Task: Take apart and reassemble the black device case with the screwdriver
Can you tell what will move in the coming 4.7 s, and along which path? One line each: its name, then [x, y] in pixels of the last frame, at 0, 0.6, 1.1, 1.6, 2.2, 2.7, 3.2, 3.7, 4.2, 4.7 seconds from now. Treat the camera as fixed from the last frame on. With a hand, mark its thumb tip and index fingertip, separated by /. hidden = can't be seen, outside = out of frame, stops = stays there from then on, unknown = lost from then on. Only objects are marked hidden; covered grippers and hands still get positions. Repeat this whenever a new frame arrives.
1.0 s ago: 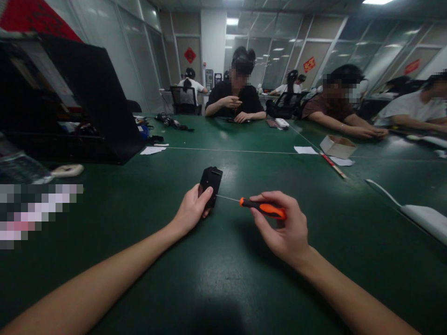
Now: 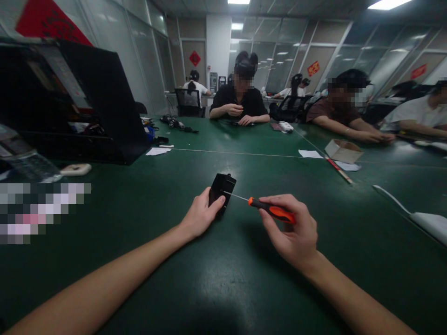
orange and black screwdriver: [260, 204] [258, 201] [249, 206] [242, 212] [267, 206] [257, 204] [256, 206] [251, 206] [239, 199] [251, 202]
black device case body: [221, 194] [219, 192] [216, 189] [217, 192] [223, 197] [233, 217] [232, 220] [233, 218] [232, 222] [236, 230]
black device case cover: [222, 191] [219, 189] [216, 187] [217, 189] [223, 195] [233, 214] [232, 219] [233, 216] [232, 222] [236, 227]
left hand: [225, 197]/[222, 200] [223, 196]/[220, 199] [220, 196]/[214, 196] [222, 199]/[214, 196] [226, 206]/[218, 204] [236, 226]/[229, 223] [237, 213]/[237, 219] [231, 204]/[234, 209] [232, 221]/[231, 195] [237, 236]/[244, 215]
right hand: [263, 213]/[269, 202] [261, 207]/[262, 200] [252, 203]/[248, 216] [244, 209]/[242, 228] [246, 210]/[257, 218] [246, 208]/[241, 202] [243, 211]/[240, 207] [237, 212]/[237, 204] [231, 207]/[230, 202] [266, 207]/[253, 199]

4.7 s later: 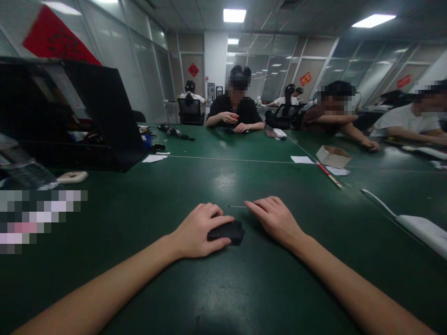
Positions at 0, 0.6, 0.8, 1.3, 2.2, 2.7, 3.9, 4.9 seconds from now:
orange and black screwdriver: [242, 207] [260, 219] [260, 218] [259, 219] [253, 221] [249, 222] [260, 222] [260, 222]
black device case cover: [226, 231] [227, 231] [226, 231] [227, 231] [223, 227] [227, 233] [226, 233] [194, 184]
left hand: [227, 240]/[234, 219] [231, 238]/[232, 223] [231, 237]/[231, 222] [230, 239]/[232, 223] [230, 235]/[231, 218] [228, 252]/[233, 221] [219, 245]/[223, 220] [188, 181]/[203, 185]
right hand: [257, 211]/[244, 204] [268, 213]/[254, 211] [267, 213]/[253, 209] [264, 215]/[251, 209] [244, 231]/[233, 217] [253, 226]/[237, 217] [242, 229]/[229, 224] [225, 246]/[229, 228]

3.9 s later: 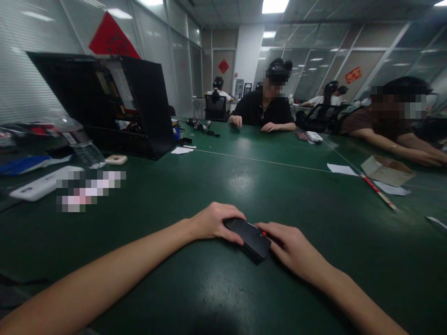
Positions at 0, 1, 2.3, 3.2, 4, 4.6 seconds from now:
black device case body: [249, 243] [245, 235] [248, 233] [244, 226] [245, 220] [243, 219]
black device case cover: [248, 236] [219, 181] [242, 219] [242, 218] stops
left hand: [241, 247]/[246, 223] [214, 177]/[228, 183] [242, 230]/[246, 211] [241, 224]/[245, 208] [233, 199]/[242, 196] [240, 208]/[241, 197]
right hand: [266, 236]/[252, 228] [246, 250]/[251, 232] [250, 225]/[249, 216] [264, 212]/[252, 213] [263, 214]/[256, 209] [255, 221]/[253, 208]

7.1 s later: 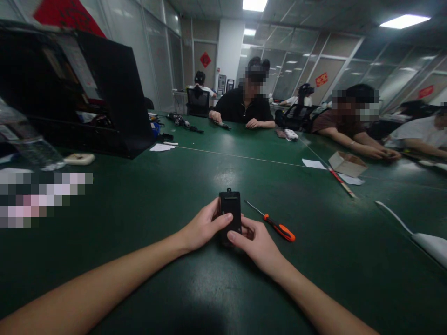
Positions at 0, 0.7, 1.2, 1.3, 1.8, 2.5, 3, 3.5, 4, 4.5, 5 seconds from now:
orange and black screwdriver: [272, 222] [272, 222] [272, 222] [272, 222] [272, 219] [268, 210] [264, 212] [265, 215] [264, 213] [266, 216] [258, 224]
black device case body: [230, 217] [233, 210] [235, 206] [236, 205] [224, 192] [221, 187] [220, 188] [220, 190] [219, 189] [224, 193] [215, 190]
black device case cover: [230, 213] [234, 208] [236, 205] [237, 204] [224, 189] [221, 184] [220, 186] [220, 187] [220, 186] [224, 190] [217, 189]
left hand: [234, 215]/[237, 206] [238, 221]/[240, 208] [239, 224]/[238, 221] [238, 223]/[238, 219] [225, 199]/[230, 201] [218, 193]/[216, 199] [219, 195]/[216, 200] [221, 196]/[215, 202] [222, 196]/[217, 203] [225, 204]/[224, 202] [225, 206]/[221, 193]
right hand: [226, 234]/[223, 228] [228, 227]/[224, 224] [237, 217]/[228, 227] [238, 216]/[228, 228] [271, 219]/[275, 220] [267, 207]/[274, 208] [265, 210]/[271, 213] [264, 213]/[272, 207] [266, 212]/[274, 199] [266, 217]/[274, 206] [262, 236]/[251, 231]

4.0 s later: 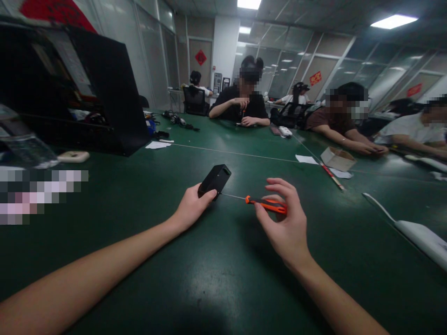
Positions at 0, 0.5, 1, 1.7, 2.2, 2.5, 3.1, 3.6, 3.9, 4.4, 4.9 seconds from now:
orange and black screwdriver: [256, 202] [257, 204] [249, 211] [248, 208] [248, 206] [245, 208] [239, 215] [239, 214] [244, 217] [249, 205] [245, 208]
left hand: [217, 190]/[212, 196] [220, 197]/[219, 196] [220, 198]/[216, 187] [216, 187]/[215, 188] [215, 186]/[212, 186] [213, 184]/[210, 185] [216, 189]/[212, 187] [218, 191]/[214, 187] [217, 190]/[214, 187] [217, 189]/[215, 188] [220, 193]/[218, 189]
right hand: [258, 202]/[265, 190] [258, 206]/[264, 195] [254, 223]/[243, 218] [252, 216]/[245, 210] [249, 210]/[246, 205] [245, 211]/[240, 203] [237, 214]/[235, 221] [237, 214]/[238, 229] [235, 217]/[235, 220] [243, 208]/[241, 206] [242, 209]/[238, 209]

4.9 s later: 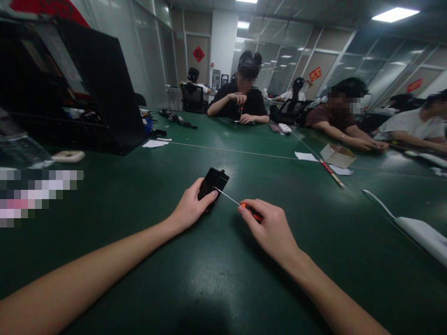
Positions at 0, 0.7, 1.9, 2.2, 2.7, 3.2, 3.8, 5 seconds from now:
orange and black screwdriver: [244, 207] [243, 207] [240, 214] [236, 213] [235, 213] [236, 215] [234, 214] [258, 205]
black device case body: [213, 188] [213, 189] [212, 189] [213, 188] [213, 187] [213, 189] [213, 187] [229, 218]
black device case cover: [213, 185] [213, 186] [212, 186] [213, 185] [213, 184] [213, 186] [213, 184] [229, 215]
left hand: [219, 191]/[216, 187] [218, 191]/[215, 191] [216, 195]/[210, 187] [217, 195]/[211, 187] [216, 194]/[210, 188] [217, 196]/[211, 188] [216, 195]/[211, 187] [232, 222]/[228, 223]
right hand: [241, 207]/[237, 208] [239, 210]/[238, 209] [233, 213]/[236, 217] [233, 210]/[233, 226] [232, 212]/[230, 225] [233, 209]/[232, 226] [230, 214]/[230, 223] [242, 205]/[239, 200]

